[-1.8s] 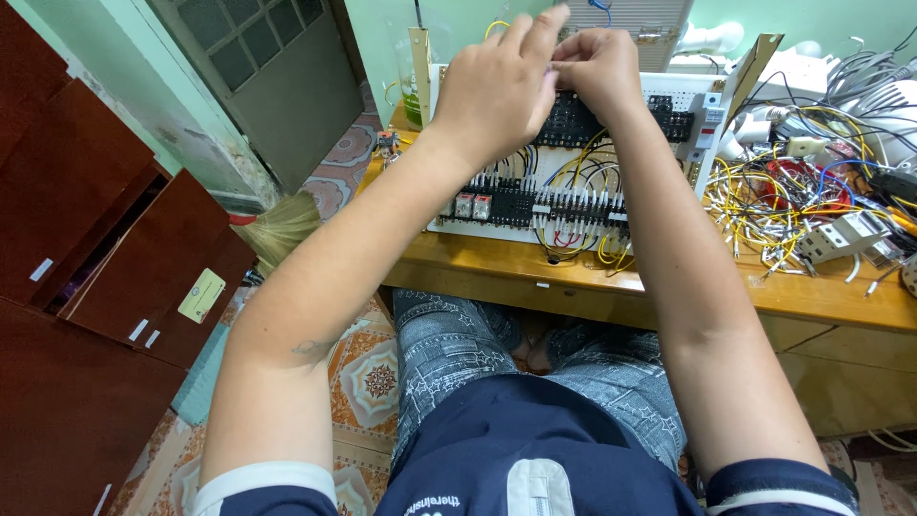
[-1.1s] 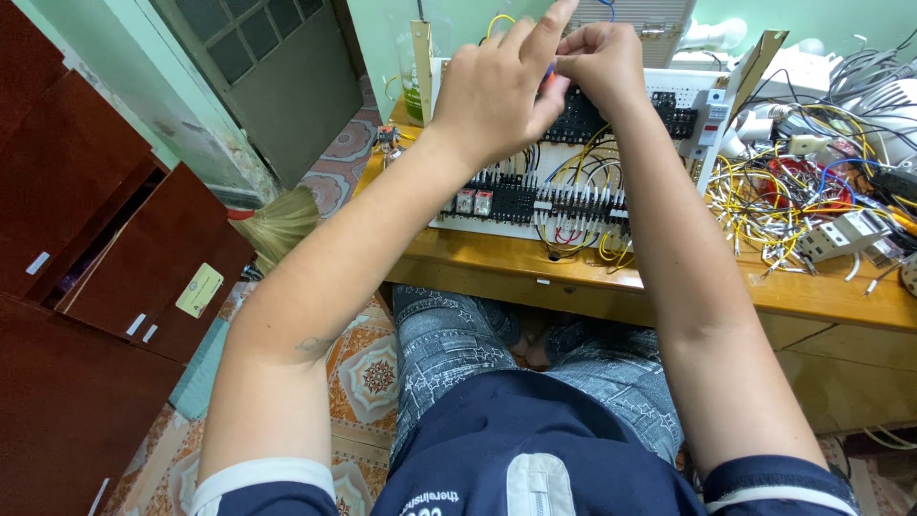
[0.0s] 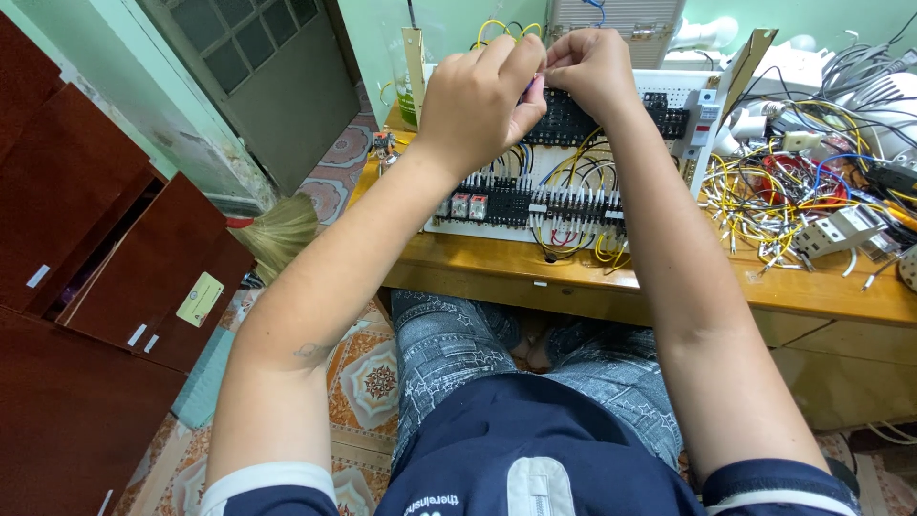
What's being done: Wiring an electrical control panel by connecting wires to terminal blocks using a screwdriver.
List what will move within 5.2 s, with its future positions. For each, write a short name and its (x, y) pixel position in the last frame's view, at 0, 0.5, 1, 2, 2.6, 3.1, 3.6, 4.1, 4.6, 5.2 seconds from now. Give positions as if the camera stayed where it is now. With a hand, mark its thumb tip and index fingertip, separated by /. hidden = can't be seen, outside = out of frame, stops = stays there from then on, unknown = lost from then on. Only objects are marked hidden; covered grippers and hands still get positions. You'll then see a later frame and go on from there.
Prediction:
blue and orange screwdriver: (537, 79) (544, 83) (542, 83) (538, 82) hidden hidden hidden hidden (652, 453) (648, 447)
left hand: (538, 80)/(528, 63) (544, 90)/(552, 56) (567, 85)/(587, 33) (530, 87)/(556, 17) (553, 68)/(551, 32) (547, 76)/(582, 41) (553, 79)/(580, 32) (602, 194)/(614, 175) outside outside
right hand: (543, 78)/(542, 68) (554, 73)/(572, 71) (546, 59)/(544, 66) (543, 74)/(546, 66) (549, 75)/(546, 66) (557, 71)/(568, 68) (552, 74)/(549, 70) (540, 83)/(546, 66) (781, 96)/(780, 106) (739, 194)/(744, 200)

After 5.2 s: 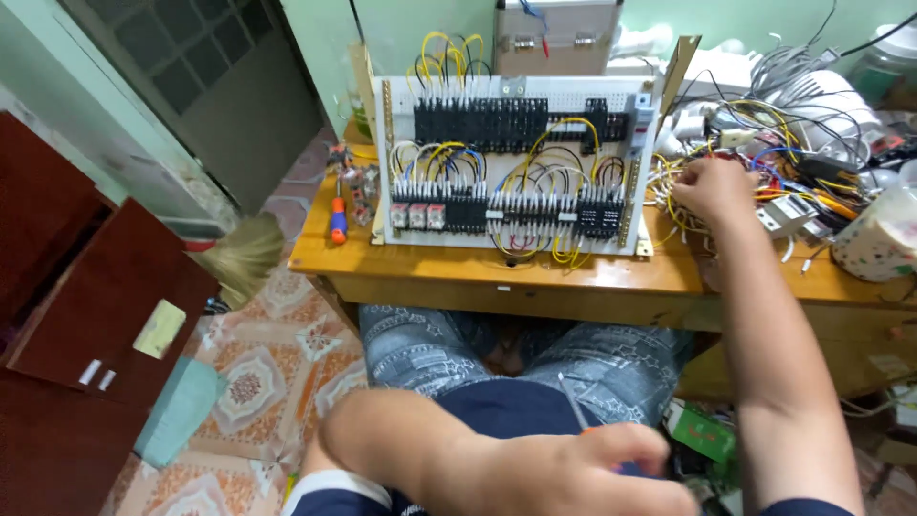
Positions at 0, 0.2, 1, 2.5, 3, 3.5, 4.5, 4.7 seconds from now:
blue and orange screwdriver: (587, 427) (528, 432) (411, 271) hidden (466, 92) (452, 91) stops
short black jumper wire: hidden (701, 160) (544, 109) hidden hidden hidden (483, 70) (486, 70)
left hand: (640, 506)/outside (539, 514)/outside (408, 271)/(393, 246) (491, 109)/(486, 51) (481, 94)/(460, 10) (475, 89)/(453, 33) (460, 81)/(454, 36) (472, 80)/(448, 51)
right hand: (677, 186)/(682, 192) (696, 158)/(695, 156) (541, 95)/(540, 94) (504, 81)/(489, 92) (482, 77)/(488, 85) (473, 80)/(471, 83) (473, 81)/(471, 63) (482, 79)/(474, 60)

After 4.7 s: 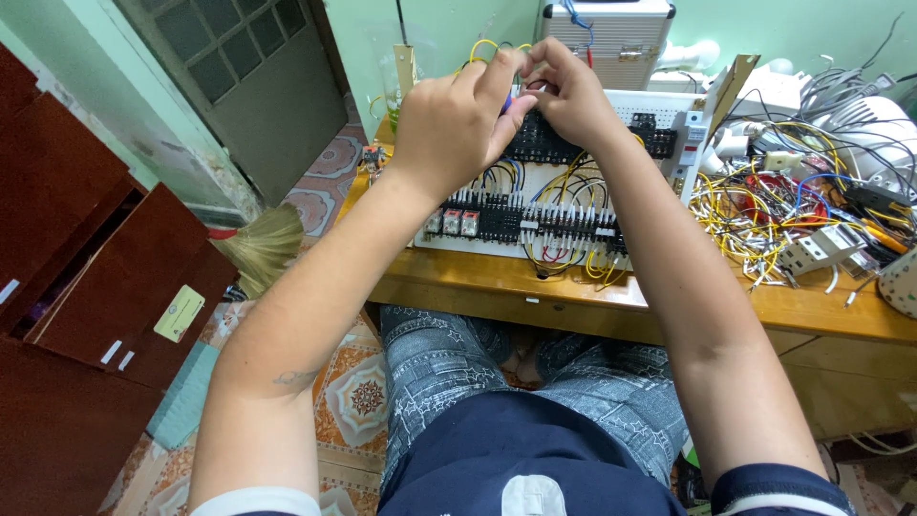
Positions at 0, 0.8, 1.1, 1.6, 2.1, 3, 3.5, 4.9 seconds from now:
left hand: (534, 97)/(513, 66) (517, 104)/(499, 90) (521, 110)/(503, 99) (523, 106)/(516, 90) (539, 99)/(512, 52) (510, 99)/(525, 40) (491, 103)/(544, 66) (514, 87)/(520, 75)
right hand: (533, 93)/(528, 74) (529, 99)/(531, 77) (529, 104)/(526, 95) (532, 104)/(528, 96) (537, 104)/(522, 98) (528, 104)/(518, 98) (523, 105)/(515, 98) (529, 99)/(514, 89)

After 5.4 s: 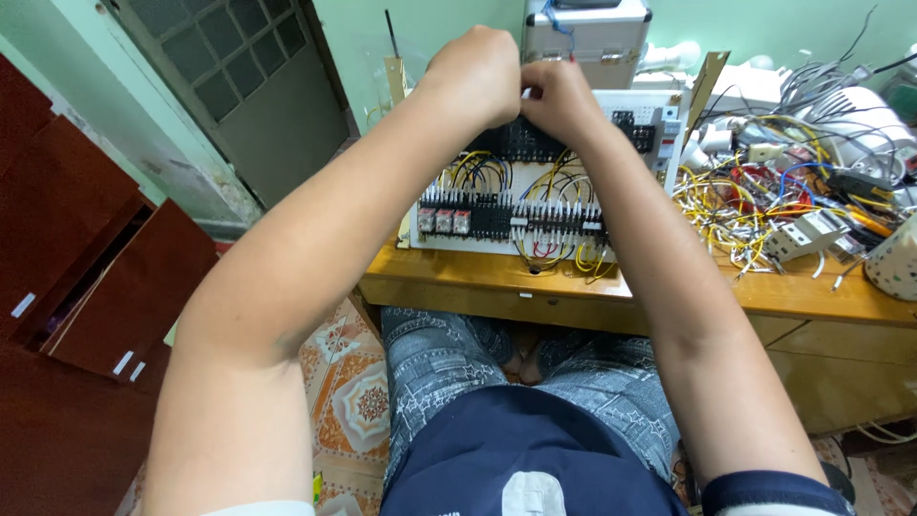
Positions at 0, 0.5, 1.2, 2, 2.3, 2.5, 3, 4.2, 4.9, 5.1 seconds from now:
left hand: (488, 93)/(496, 92) (502, 103)/(497, 114) (494, 132)/(479, 146) (484, 107)/(488, 91) (480, 101)/(493, 91) (481, 101)/(495, 90) (482, 96)/(503, 85) (538, 94)/(523, 44) (525, 109)/(529, 51) (548, 101)/(516, 64)
right hand: (524, 102)/(504, 93) (552, 85)/(547, 91) (541, 79)/(542, 71) (513, 90)/(509, 70) (512, 88)/(513, 73) (510, 89)/(512, 75) (517, 97)/(509, 82) (531, 97)/(524, 88) (511, 91)/(506, 76) (507, 71)/(509, 83)

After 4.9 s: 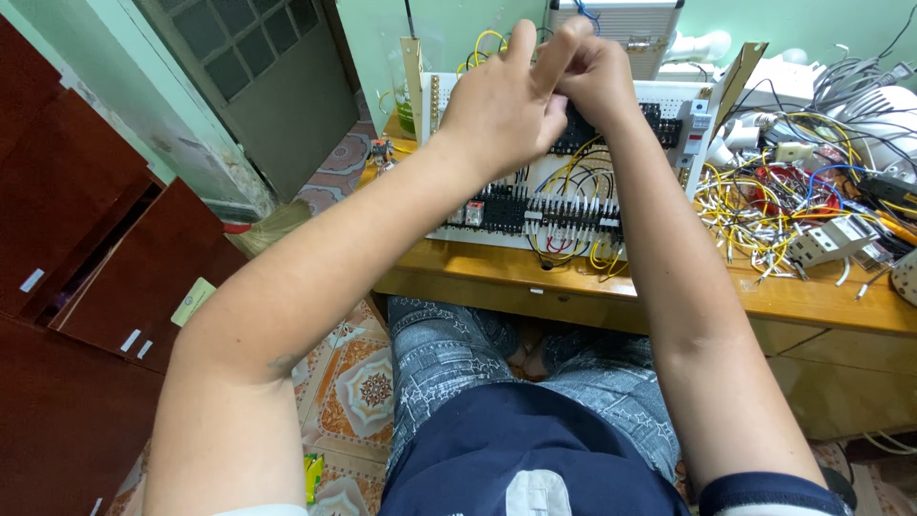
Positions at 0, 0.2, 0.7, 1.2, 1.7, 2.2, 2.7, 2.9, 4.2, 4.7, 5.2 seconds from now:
left hand: (562, 98)/(574, 34) (588, 90)/(559, 48) (575, 83)/(573, 39) (559, 86)/(553, 36) (552, 87)/(547, 26) (551, 90)/(547, 35) (551, 93)/(579, 45) (575, 100)/(572, 30) (521, 89)/(585, 41) (524, 87)/(595, 63) (534, 85)/(596, 68)
right hand: (543, 77)/(540, 60) (541, 55)/(542, 68) (564, 80)/(558, 75) (547, 90)/(546, 57) (550, 78)/(545, 55) (550, 85)/(546, 65) (558, 84)/(557, 80) (565, 91)/(565, 80) (555, 85)/(575, 80) (558, 67)/(583, 76) (561, 68)/(567, 73)

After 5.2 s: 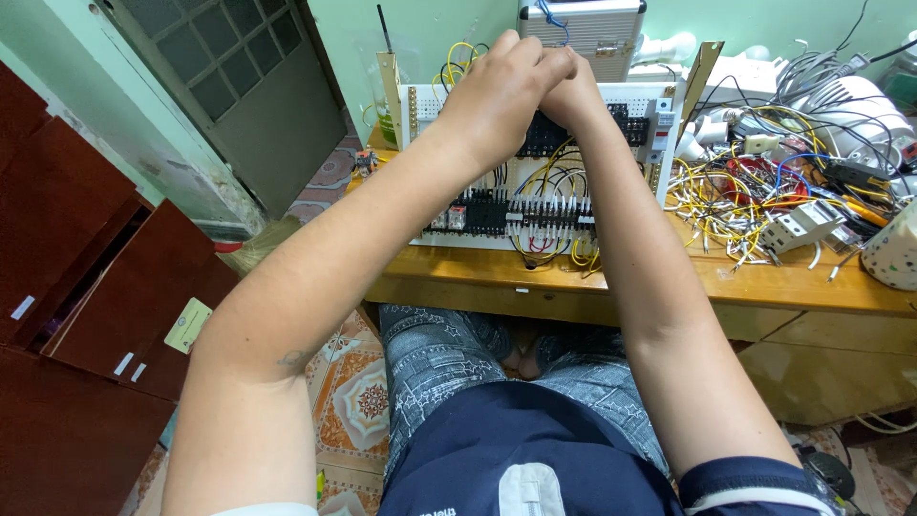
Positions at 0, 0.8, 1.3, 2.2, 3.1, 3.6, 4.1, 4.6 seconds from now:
blue and orange screwdriver: hidden hidden (484, 126) (482, 352) stops
left hand: (506, 95)/(564, 76) (495, 92)/(542, 90) (473, 140)/(476, 108) (485, 363)/(486, 353) stops
right hand: (534, 77)/(540, 81) (534, 88)/(541, 90) (520, 93)/(518, 81) (516, 76)/(521, 87) (519, 79)/(525, 94) (624, 52)/(630, 19) (738, 183)/(733, 182) (690, 210)/(686, 209)

